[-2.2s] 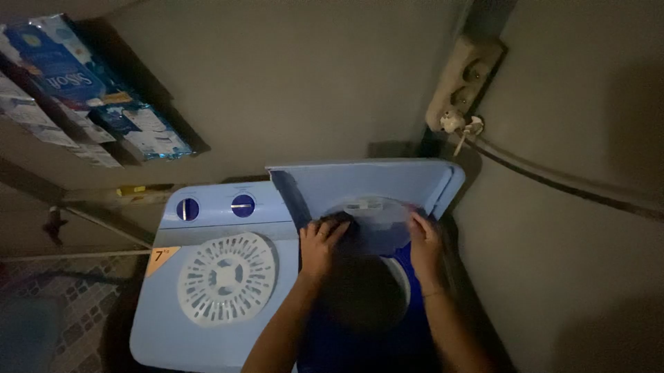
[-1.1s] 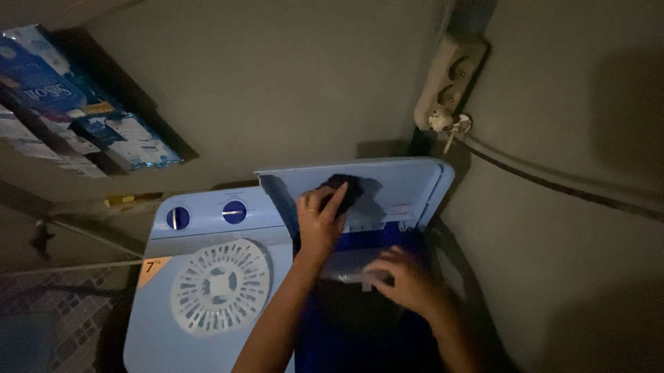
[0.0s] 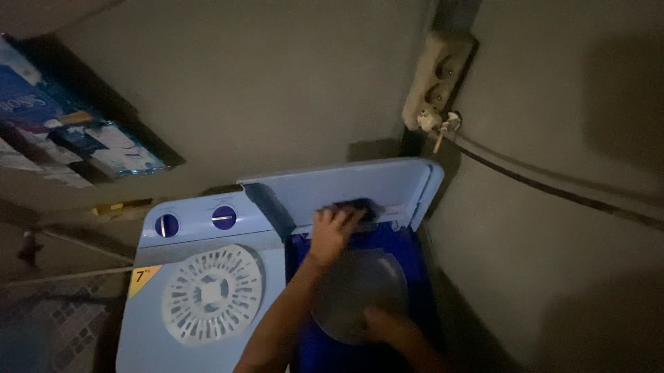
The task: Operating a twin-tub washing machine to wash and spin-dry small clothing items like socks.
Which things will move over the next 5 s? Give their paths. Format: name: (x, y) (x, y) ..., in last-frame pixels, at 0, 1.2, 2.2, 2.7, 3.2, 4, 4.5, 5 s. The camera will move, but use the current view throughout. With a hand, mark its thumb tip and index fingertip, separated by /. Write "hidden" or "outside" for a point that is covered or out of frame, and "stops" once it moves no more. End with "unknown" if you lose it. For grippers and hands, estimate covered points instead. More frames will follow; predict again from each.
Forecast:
dark cloth: (354, 210) (402, 183) (379, 193) (361, 186) (290, 194) (379, 198) (389, 231) (300, 242)
left hand: (350, 226)/(365, 211) (393, 200)/(407, 182) (376, 205)/(389, 191) (363, 193)/(370, 183) (303, 202)/(300, 186) (372, 215)/(384, 199) (384, 246)/(396, 226) (304, 260)/(302, 236)
right hand: (370, 343)/(365, 335) (413, 216)/(441, 199) (430, 198)/(435, 186) (430, 199)/(433, 190) (434, 202)/(439, 193) (429, 201)/(432, 191) stops

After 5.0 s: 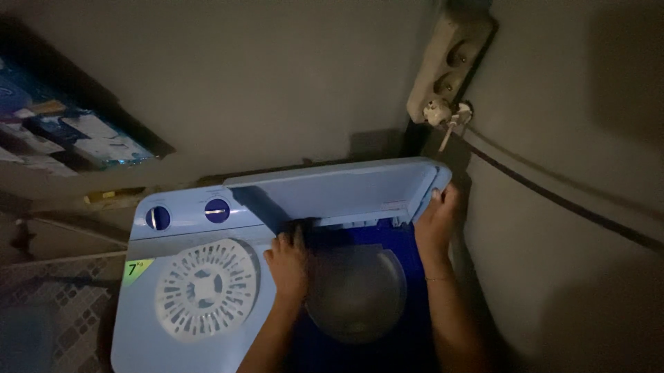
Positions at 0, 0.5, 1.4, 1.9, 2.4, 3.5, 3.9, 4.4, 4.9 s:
dark cloth: (299, 229) (360, 223) (395, 282) (391, 279) (387, 276) (325, 251) (316, 261) (351, 239) (315, 240)
left hand: (303, 247)/(301, 223) (358, 245)/(360, 217) (395, 295)/(396, 283) (394, 321)/(398, 311) (375, 280)/(379, 272) (328, 266)/(329, 245) (323, 276)/(311, 251) (353, 256)/(353, 245) (318, 255)/(309, 242)
right hand: (434, 190)/(439, 178) (435, 191)/(437, 179) (435, 198)/(441, 187) (439, 196)/(442, 183) (443, 196)/(446, 183) (340, 273)/(335, 262) (338, 291)/(331, 278) (366, 253)/(362, 242) (351, 260)/(346, 251)

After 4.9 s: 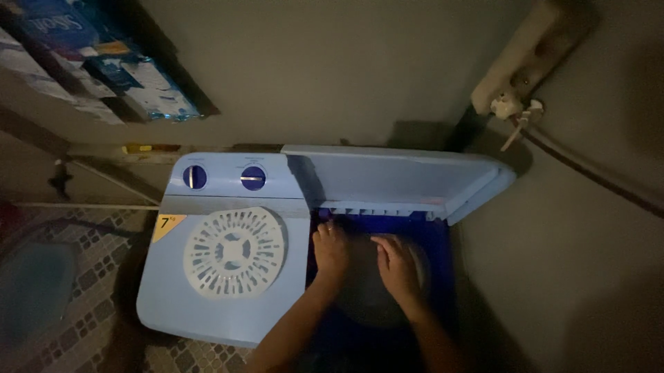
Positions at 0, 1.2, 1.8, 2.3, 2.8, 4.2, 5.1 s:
dark cloth: (338, 225) (425, 246) (404, 246) (380, 235) (347, 243) (303, 255) (275, 183)
left hand: (340, 240)/(332, 227) (423, 256)/(421, 250) (405, 257)/(400, 244) (377, 249)/(385, 239) (345, 260)/(352, 247) (306, 280)/(306, 259) (273, 193)/(259, 168)
right hand: (379, 249)/(375, 239) (445, 243)/(442, 230) (427, 243)/(421, 230) (397, 245)/(394, 234) (365, 254)/(359, 233) (326, 259)/(314, 244) (351, 185)/(348, 166)

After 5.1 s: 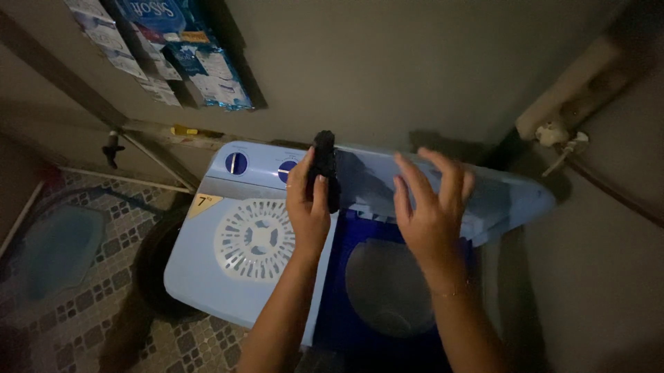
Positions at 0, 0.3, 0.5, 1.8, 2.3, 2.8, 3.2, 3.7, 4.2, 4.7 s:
dark cloth: (324, 169) (333, 176) (331, 171) (344, 185) (362, 188) (377, 181) (399, 182) (426, 177) (451, 190) (467, 199)
left hand: (321, 177)/(312, 152) (332, 184)/(330, 163) (330, 176)/(331, 156) (342, 200)/(339, 180) (362, 205)/(373, 185) (379, 198)/(387, 178) (405, 200)/(413, 183) (424, 197)/(439, 181) (444, 211)/(456, 201) (459, 218)/(464, 210)
right hand: (398, 179)/(401, 160) (403, 161)/(400, 145) (414, 162)/(401, 146) (413, 161)/(399, 146) (418, 160)/(401, 143) (423, 158)/(406, 141) (423, 159)/(410, 142) (469, 163)/(469, 143) (498, 165)/(489, 153) (510, 165)/(496, 152)

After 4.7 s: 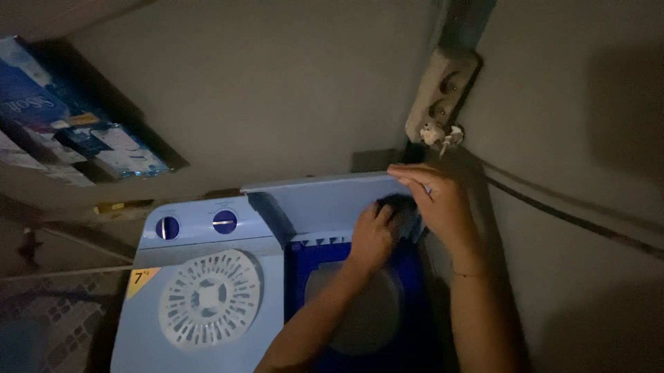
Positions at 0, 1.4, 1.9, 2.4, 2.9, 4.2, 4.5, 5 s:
dark cloth: (396, 208) (372, 221) (369, 232) (299, 242) (394, 232) (369, 233) (339, 198) (341, 202)
left hand: (394, 228)/(397, 219) (373, 238)/(375, 225) (370, 250)/(376, 233) (302, 268)/(306, 244) (395, 243)/(392, 231) (362, 248)/(373, 235) (340, 210)/(350, 200) (342, 216)/(351, 207)

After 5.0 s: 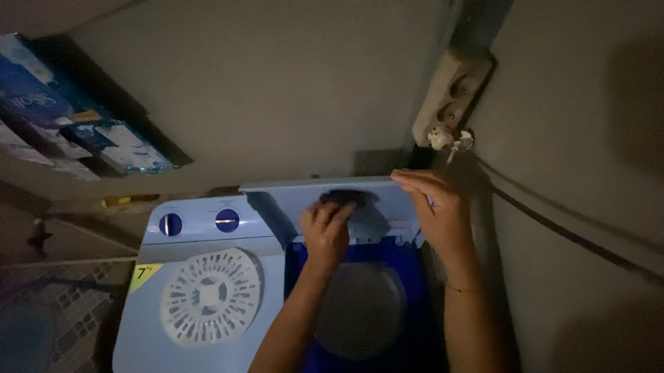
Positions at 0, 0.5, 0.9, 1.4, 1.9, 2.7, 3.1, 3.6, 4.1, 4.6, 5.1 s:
dark cloth: (343, 201) (345, 227) (351, 210) (397, 203) (364, 234) (349, 235) (396, 233) (385, 257) (396, 256) (402, 265) (412, 294)
left hand: (344, 215)/(353, 207) (342, 243)/(351, 232) (347, 224)/(357, 215) (395, 222)/(399, 214) (359, 250)/(367, 236) (351, 259)/(353, 237) (393, 250)/(403, 235) (383, 270)/(390, 260) (396, 275)/(400, 257) (402, 273)/(404, 265) (412, 270)/(412, 265)

